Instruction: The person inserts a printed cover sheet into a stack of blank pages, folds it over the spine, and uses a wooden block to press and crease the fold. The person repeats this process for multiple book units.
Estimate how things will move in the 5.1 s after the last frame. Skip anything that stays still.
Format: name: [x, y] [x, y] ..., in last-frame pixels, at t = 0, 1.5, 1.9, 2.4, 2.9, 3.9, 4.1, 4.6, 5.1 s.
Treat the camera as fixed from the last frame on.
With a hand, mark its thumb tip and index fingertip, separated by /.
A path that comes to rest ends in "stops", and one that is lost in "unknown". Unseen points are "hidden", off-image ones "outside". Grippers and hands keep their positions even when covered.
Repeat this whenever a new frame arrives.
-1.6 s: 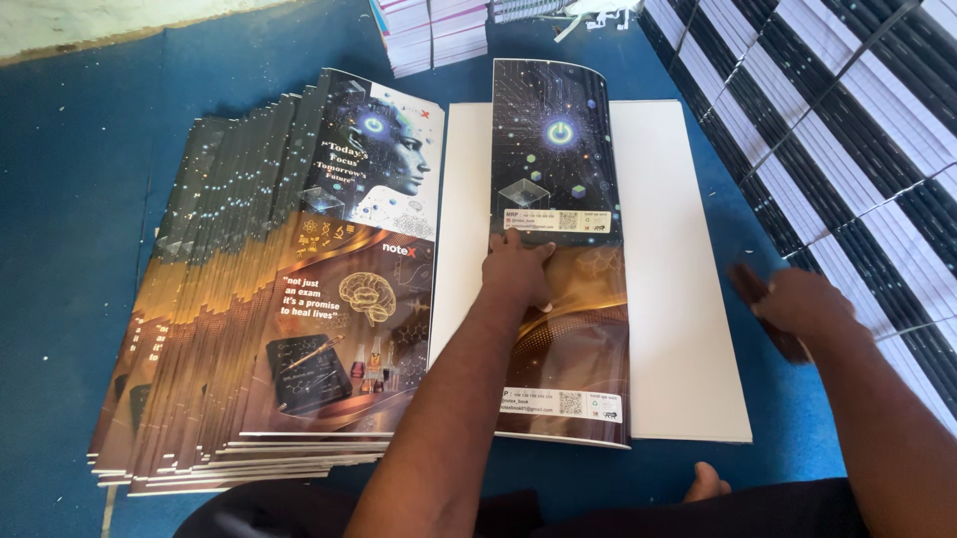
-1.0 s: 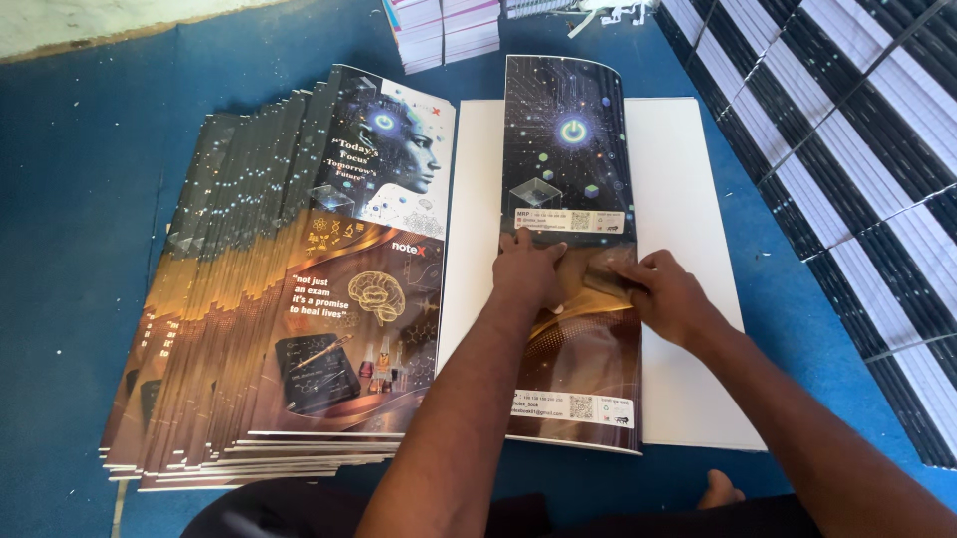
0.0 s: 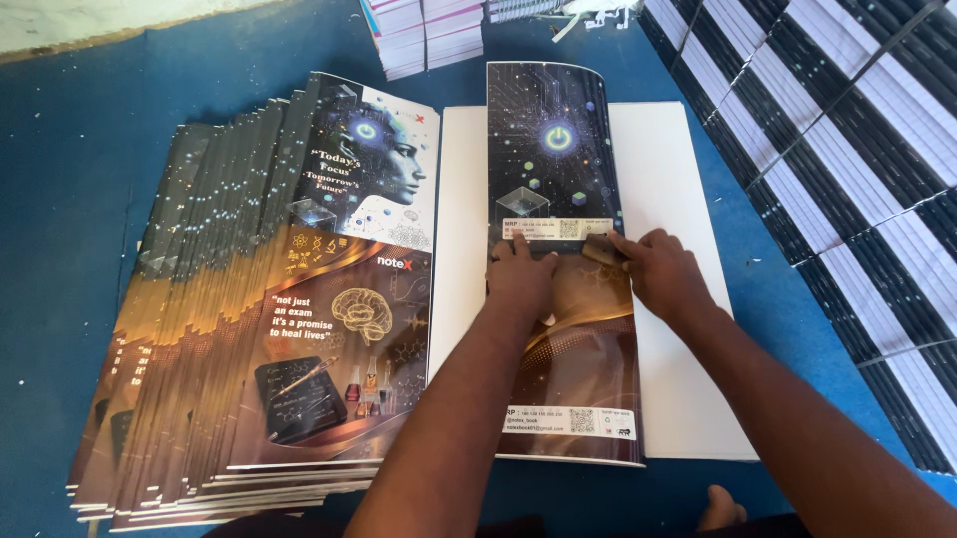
dark wooden block: [613, 254] [608, 143] [606, 113] [601, 111] [600, 159] [613, 302] [613, 334] [619, 386] [626, 427]
left hand: [547, 324]/[554, 254] [549, 310]/[553, 245] [549, 307]/[553, 244] [543, 301]/[550, 245] [546, 314]/[550, 245] [543, 304]/[550, 243] [541, 294]/[547, 242] [543, 302]/[549, 242] [544, 314]/[548, 242]
right hand: [629, 267]/[611, 235] [614, 156]/[611, 129] [614, 130]/[614, 104] [613, 117]/[611, 104] [614, 170]/[599, 152] [630, 306]/[614, 283] [630, 336]/[609, 315] [634, 389]/[614, 365] [639, 418]/[623, 410]

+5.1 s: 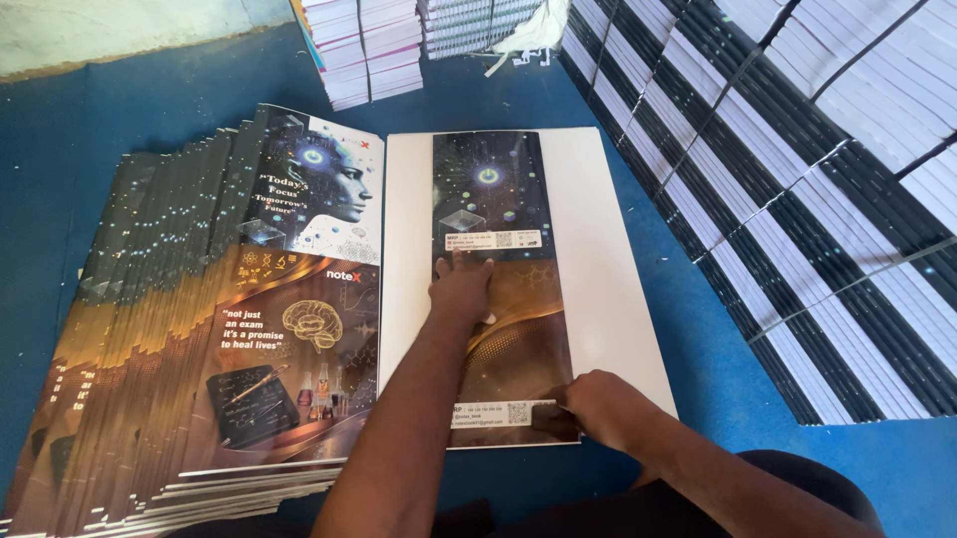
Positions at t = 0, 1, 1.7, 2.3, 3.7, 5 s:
dark wooden block: [562, 420] [695, 314] [704, 357] stops
printed cover booklet with blank pages: [499, 275] [504, 273] [502, 273] [448, 270] [319, 277] [298, 274]
printed cover booklet with blank pages: [598, 275] [598, 275] [598, 275] [598, 275] [598, 275] [529, 287]
left hand: [490, 325]/[491, 259] [492, 327]/[491, 260] [493, 307]/[488, 275] [509, 256]/[474, 227] [328, 278]/[321, 244] [414, 314]/[398, 285]
right hand: [576, 413]/[563, 408] [689, 315]/[701, 317] [553, 329]/[559, 312] [522, 325]/[514, 289] [618, 308]/[634, 316] [637, 311]/[668, 300]

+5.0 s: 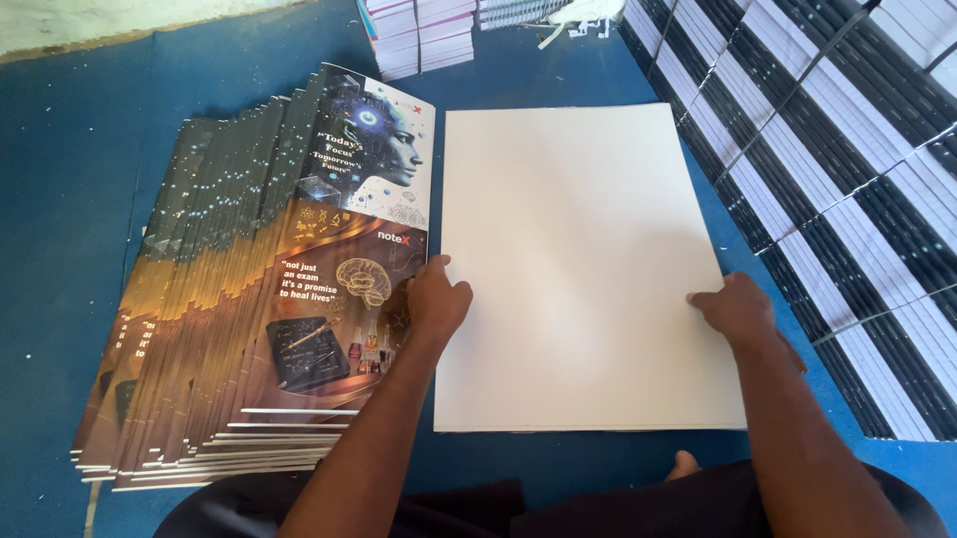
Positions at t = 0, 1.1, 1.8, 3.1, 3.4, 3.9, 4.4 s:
printed cover booklet with blank pages: [576, 266] [572, 267] [567, 261] [575, 250] [551, 260] [542, 262] [535, 262]
left hand: [459, 287]/[444, 258] [447, 271]/[434, 254] [447, 269]/[443, 267] [461, 276]/[458, 253] [461, 280]/[462, 272] [480, 254]/[474, 262] [493, 254]/[484, 270]
right hand: [686, 298]/[720, 289] [677, 298]/[712, 303] [682, 284]/[711, 299] [544, 249]/[573, 224] [529, 260]/[527, 234] [514, 280]/[508, 258] [530, 253]/[528, 226]

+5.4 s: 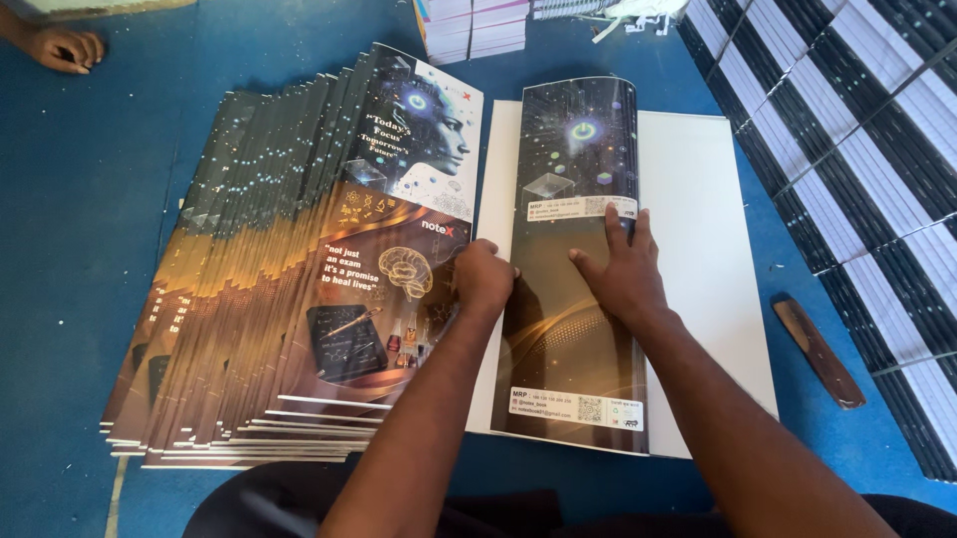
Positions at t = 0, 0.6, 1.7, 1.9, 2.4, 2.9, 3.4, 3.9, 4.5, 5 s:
dark wooden block: [818, 351] [818, 351] [818, 351] [818, 351] [818, 351] [818, 351] [810, 337] [803, 325] [642, 270] [638, 249]
left hand: [515, 269]/[493, 249] [510, 270]/[490, 249] [531, 266]/[532, 262] [539, 276]/[533, 262] [563, 284]/[542, 261] [561, 290]/[562, 245] [581, 305]/[561, 250] [581, 318]/[559, 240] stops
right hand: [571, 255]/[613, 203] [570, 258]/[611, 207] [569, 261]/[607, 217] [571, 263]/[608, 221] [575, 266]/[610, 228] [584, 261]/[615, 233] [754, 298]/[763, 271] [799, 344]/[820, 326] [658, 287]/[636, 257] [646, 271]/[631, 237]

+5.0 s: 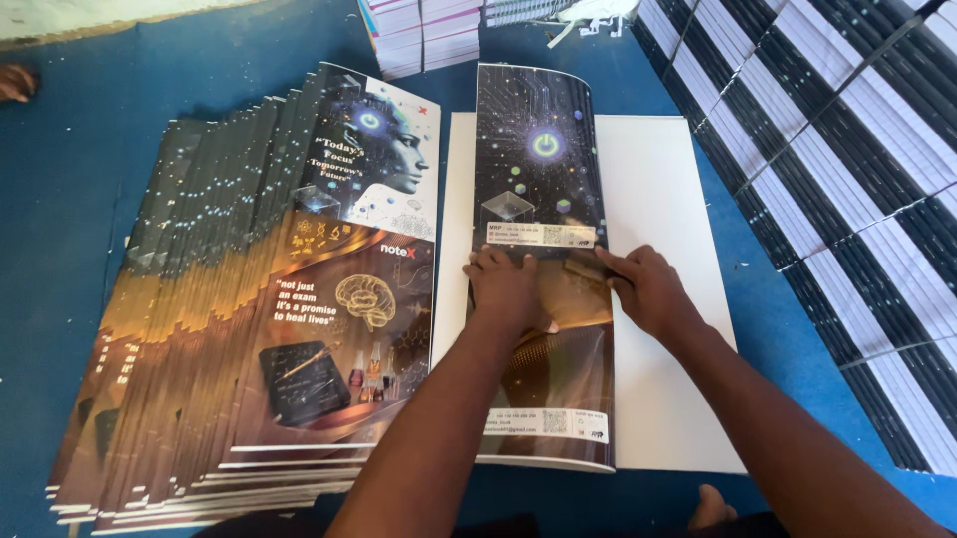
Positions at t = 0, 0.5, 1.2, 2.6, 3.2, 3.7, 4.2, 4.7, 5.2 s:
dark wooden block: [598, 271] [590, 201] [596, 140] [590, 232] [590, 269] [591, 271] [597, 320] [602, 372] [613, 421]
left hand: [551, 332]/[526, 254] [553, 331]/[525, 254] [554, 328]/[524, 252] [553, 327]/[523, 250] [550, 324]/[523, 249] [552, 316]/[524, 242] stops
right hand: [613, 284]/[596, 251] [606, 223]/[601, 193] [607, 165]/[611, 138] [609, 238]/[594, 223] [607, 269]/[596, 248] [610, 274]/[599, 254] [615, 321]/[599, 304] [616, 374]/[598, 350] [622, 415]/[594, 398]

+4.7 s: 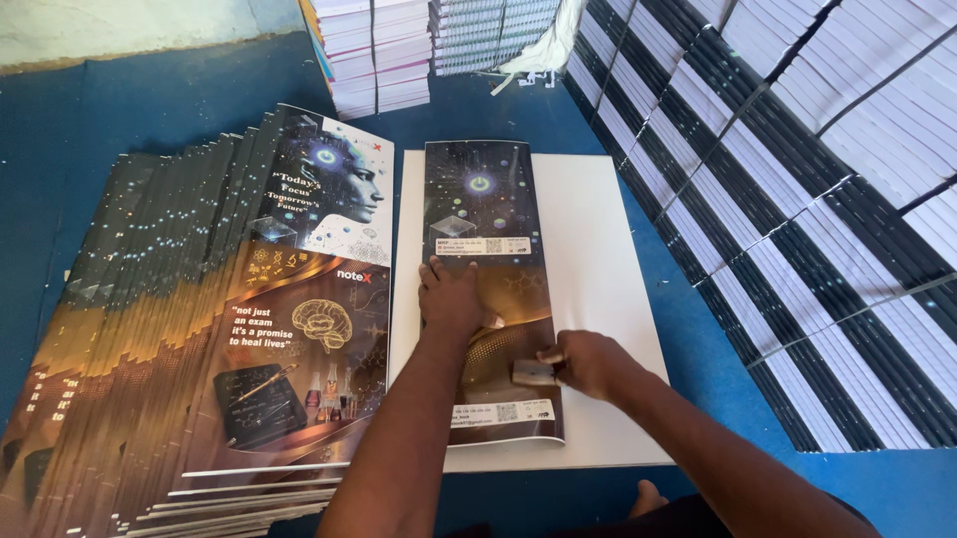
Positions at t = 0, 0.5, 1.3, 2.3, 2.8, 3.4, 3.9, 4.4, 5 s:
dark wooden block: [541, 374] [549, 417] [632, 362] hidden hidden hidden hidden hidden hidden
printed cover booklet with blank pages: [489, 282] [488, 281] [492, 284] [488, 281] [461, 271] [364, 265] [324, 272] [318, 273] [315, 274]
set of blank white sheets: [586, 296] [586, 296] [586, 296] [586, 296] [586, 296] [586, 296] [586, 296] [529, 310] [539, 306]
left hand: [499, 328]/[472, 262] [498, 325]/[472, 259] [499, 327]/[472, 263] [555, 336]/[517, 277] [526, 279]/[492, 247] [345, 247]/[319, 192] [289, 289]/[248, 227] [288, 297]/[265, 265] [395, 305]/[398, 281]
right hand: [560, 381]/[544, 359] [566, 418]/[540, 404] [626, 361]/[618, 342] [644, 325]/[660, 306] [622, 331]/[655, 325] [620, 334]/[655, 328] [619, 338]/[648, 341] [631, 322]/[667, 312] [636, 321]/[667, 309]

